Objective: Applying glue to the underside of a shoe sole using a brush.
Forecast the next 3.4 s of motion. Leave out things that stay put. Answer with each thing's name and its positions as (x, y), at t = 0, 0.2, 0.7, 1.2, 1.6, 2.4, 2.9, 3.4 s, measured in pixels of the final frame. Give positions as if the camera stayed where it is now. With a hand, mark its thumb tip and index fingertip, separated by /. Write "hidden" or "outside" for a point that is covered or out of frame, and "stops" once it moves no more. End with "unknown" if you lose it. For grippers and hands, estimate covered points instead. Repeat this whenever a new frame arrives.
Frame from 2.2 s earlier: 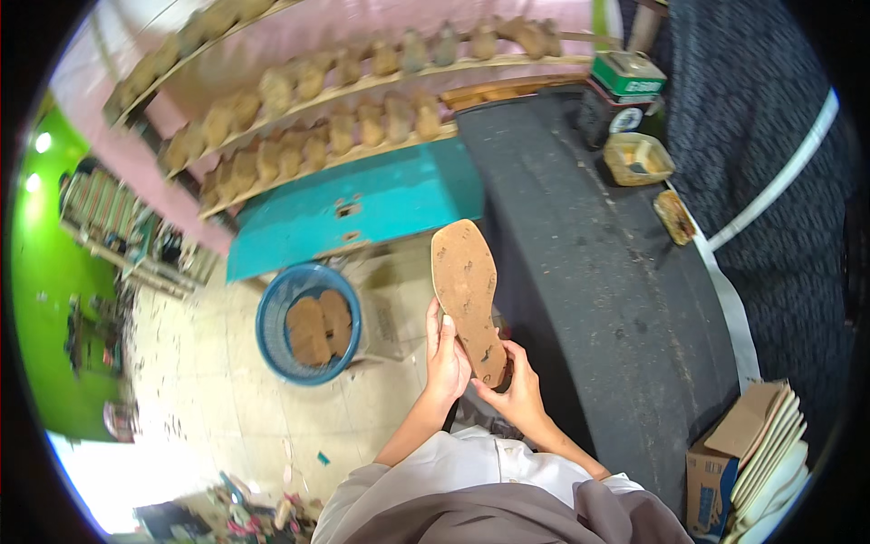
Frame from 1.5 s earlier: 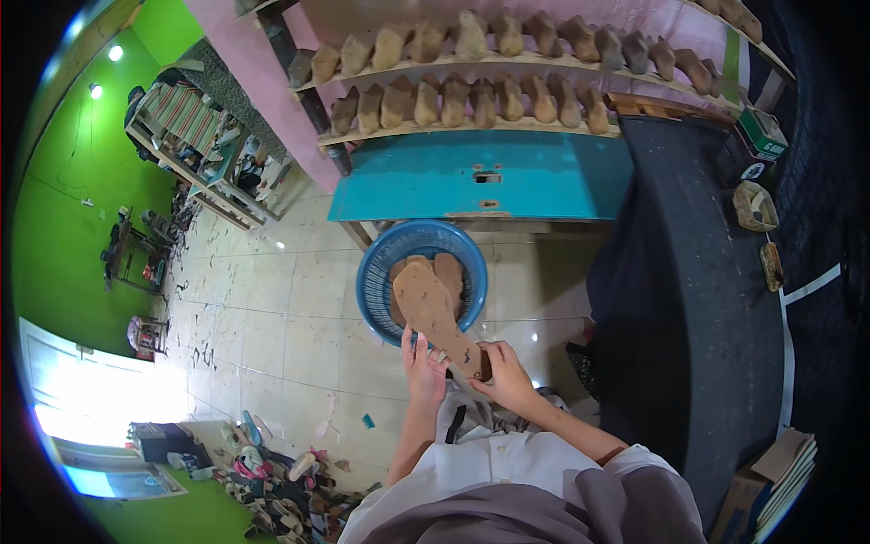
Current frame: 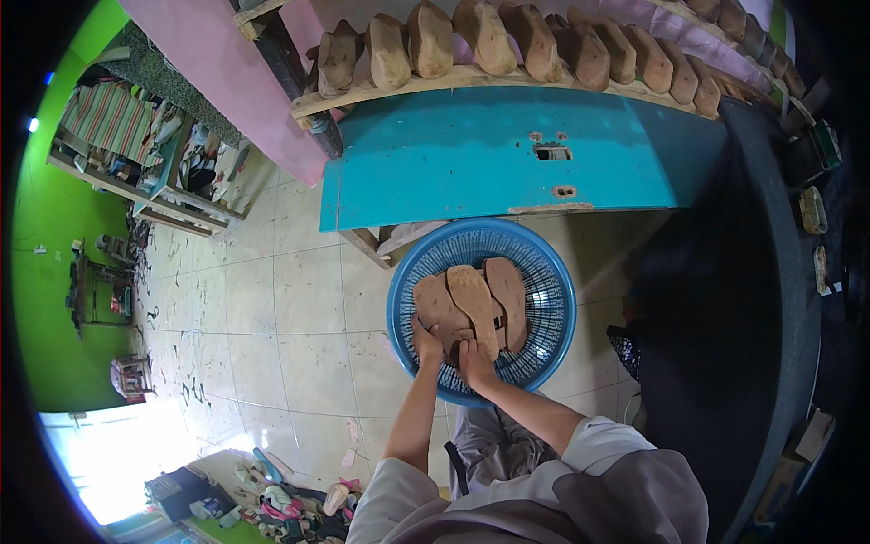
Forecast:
left hand: (435, 328)/(412, 314) (433, 329)/(410, 315) (443, 357)/(437, 352) (590, 335)/(585, 330) (756, 393)/(755, 388) (799, 412)/(798, 410) (796, 434)/(796, 433) (790, 442)/(790, 440)
right hand: (458, 369)/(466, 345) (461, 365)/(463, 346) (513, 376)/(517, 362) (664, 404)/(672, 400) (756, 462)/(758, 463) unknown

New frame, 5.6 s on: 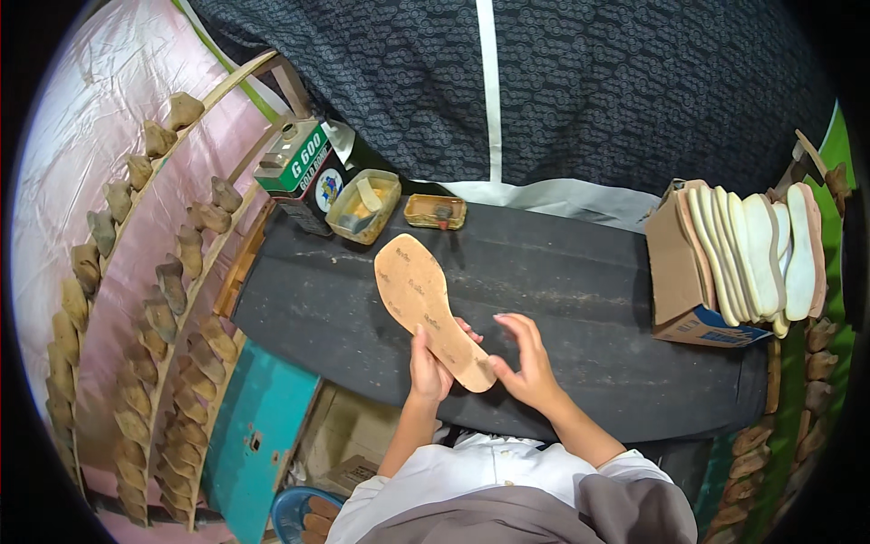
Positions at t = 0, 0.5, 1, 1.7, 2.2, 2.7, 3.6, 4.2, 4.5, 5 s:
tan shoe sole with white top: (430, 310) (388, 284) (372, 285) (367, 287) (368, 287) (379, 289) (379, 284) (370, 281) (379, 285) (365, 282)
glue-crusted brush: (443, 216) (443, 216) (443, 216) (441, 211) (446, 210) (378, 228) (402, 233) (418, 240) (375, 259) (423, 237)
left hand: (425, 331)/(459, 318) (350, 300)/(393, 291) (340, 299)/(381, 292) (338, 301)/(384, 298) (338, 301)/(384, 297) (349, 305)/(395, 305) (344, 305)/(393, 302) (336, 303)/(386, 302) (344, 304)/(391, 301) (331, 304)/(382, 299)
right hand: (488, 363)/(496, 328) (397, 366)/(395, 312) (386, 326)/(389, 276) (449, 226)/(447, 213) (460, 227)/(453, 213) (398, 270)/(391, 254) (415, 286)/(411, 267) (432, 289)/(427, 273) (400, 310)/(388, 294) (433, 286)/(433, 268)

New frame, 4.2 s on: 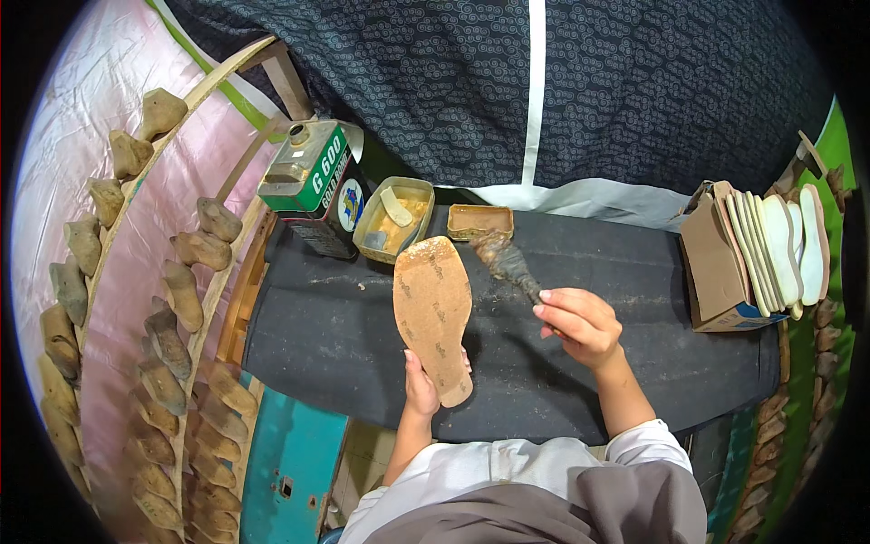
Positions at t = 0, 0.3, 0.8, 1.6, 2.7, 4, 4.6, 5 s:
tan shoe sole with white top: (434, 317) (444, 320) (429, 319) (429, 321) (447, 312) (421, 321) (414, 323) (439, 320)
glue-crusted brush: (518, 273) (478, 304) (528, 271) (533, 274) (455, 339) (521, 304) (513, 300) (445, 350)
left hand: (398, 350)/(454, 338) (408, 349)/(457, 336) (393, 352)/(450, 335) (395, 353)/(449, 337) (407, 350)/(445, 330) (389, 352)/(444, 334) (381, 355)/(440, 336) (391, 356)/(437, 333)
right hand: (536, 327)/(538, 312) (513, 360)/(510, 349) (542, 325)/(548, 308) (543, 331)/(553, 313) (498, 392)/(499, 383) (541, 361)/(545, 347) (536, 362)/(538, 348) (500, 395)/(492, 390)

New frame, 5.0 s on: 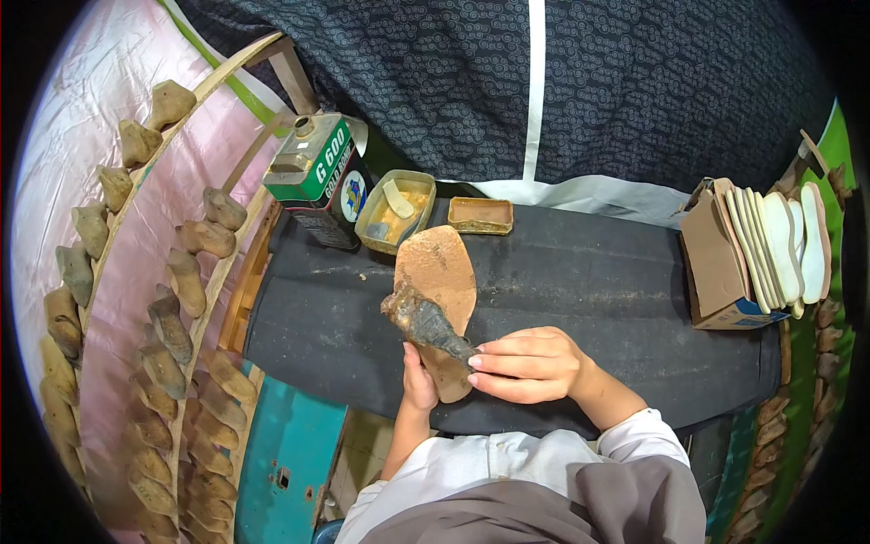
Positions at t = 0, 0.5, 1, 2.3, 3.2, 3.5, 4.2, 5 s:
tan shoe sole with white top: (438, 309) (415, 308) (432, 307) (429, 308) (433, 305) (440, 305) (508, 298) (511, 297)
glue-crusted brush: (440, 332) (515, 301) (503, 298) (468, 343) (457, 343) (458, 349) (555, 320) (593, 347)
left hand: (390, 342)/(436, 322) (382, 338)/(437, 323) (401, 337)/(450, 321) (394, 337)/(431, 317) (404, 335)/(434, 314) (402, 335)/(442, 321) (468, 336)/(512, 309) (470, 327)/(514, 302)
right hand: (495, 379)/(486, 372) (542, 341)/(551, 324) (558, 293)/(554, 286) (504, 383)/(504, 369) (498, 389)/(487, 376) (500, 393)/(493, 386) (578, 384)/(582, 374) (610, 390)/(617, 381)

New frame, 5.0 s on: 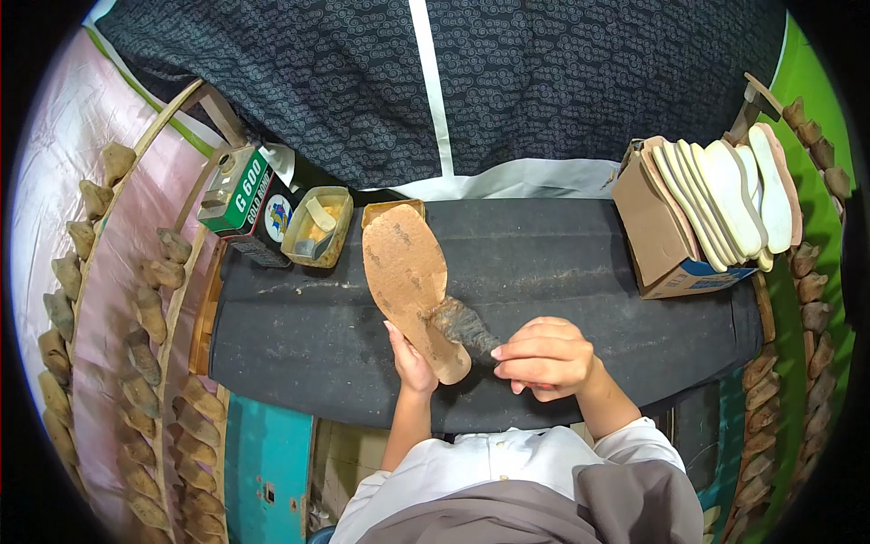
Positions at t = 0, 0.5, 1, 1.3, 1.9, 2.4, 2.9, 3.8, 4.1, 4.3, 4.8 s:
tan shoe sole with white top: (411, 291) (403, 291) (401, 294) (395, 295) (409, 297) (404, 295) (383, 290) (397, 294) (391, 296) (397, 297) (364, 319)
glue-crusted brush: (474, 333) (475, 306) (476, 296) (469, 337) (482, 278) (494, 281) (462, 355) (431, 331) (451, 360) (432, 340) (444, 279)
left hand: (370, 325)/(417, 296) (373, 329)/(418, 303) (372, 328)/(422, 304) (355, 334)/(390, 298) (376, 329)/(433, 310) (376, 326)/(429, 305) (359, 322)/(410, 301) (366, 331)/(406, 309) (369, 331)/(411, 310) (372, 333)/(415, 314) (343, 346)/(379, 322)
right hand: (506, 377)/(505, 368) (505, 364)/(503, 352) (506, 360)/(509, 350) (503, 376)/(501, 366) (508, 343)/(510, 335) (515, 338)/(517, 326) (501, 389)/(492, 382) (487, 394)/(472, 379) (499, 401)/(488, 394) (490, 393)/(477, 387) (495, 292)/(465, 291)

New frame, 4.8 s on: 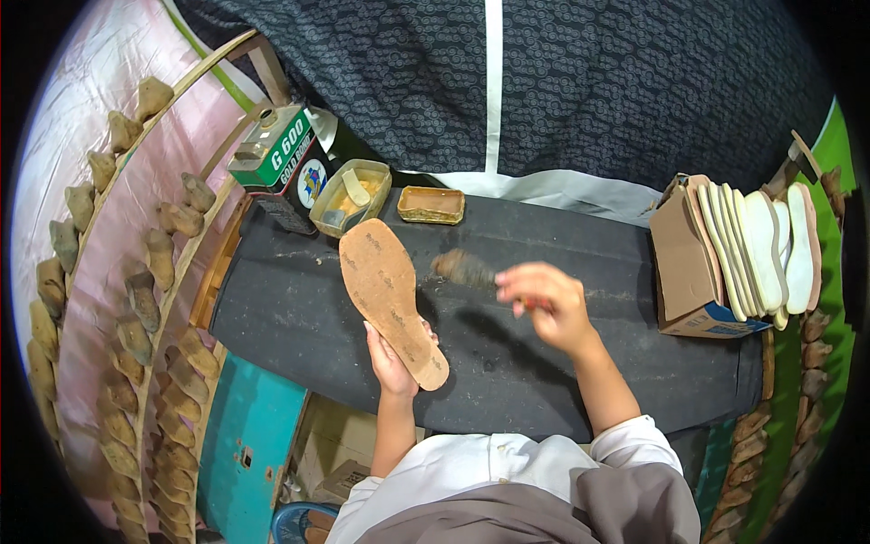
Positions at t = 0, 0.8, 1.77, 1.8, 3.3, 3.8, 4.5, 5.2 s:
tan shoe sole with white top: (387, 302) (386, 313) (408, 299) (407, 299) (391, 294) (381, 296) (352, 309) (359, 305)
glue-crusted brush: (483, 276) (452, 204) (440, 306) (441, 307) (443, 357) (452, 377) (483, 373) (471, 347)
left hand: (360, 325)/(403, 307) (360, 335)/(404, 318) (385, 325)/(422, 308) (383, 325)/(421, 307) (367, 325)/(414, 307) (360, 319)/(407, 304) (330, 331)/(370, 301) (337, 330)/(378, 303)
right hand: (529, 298)/(502, 292) (474, 214)/(463, 204) (487, 301)/(478, 285) (485, 300)/(477, 286) (482, 405)/(477, 395) (496, 411)/(486, 407) (515, 390)/(513, 380) (499, 331)/(496, 322)

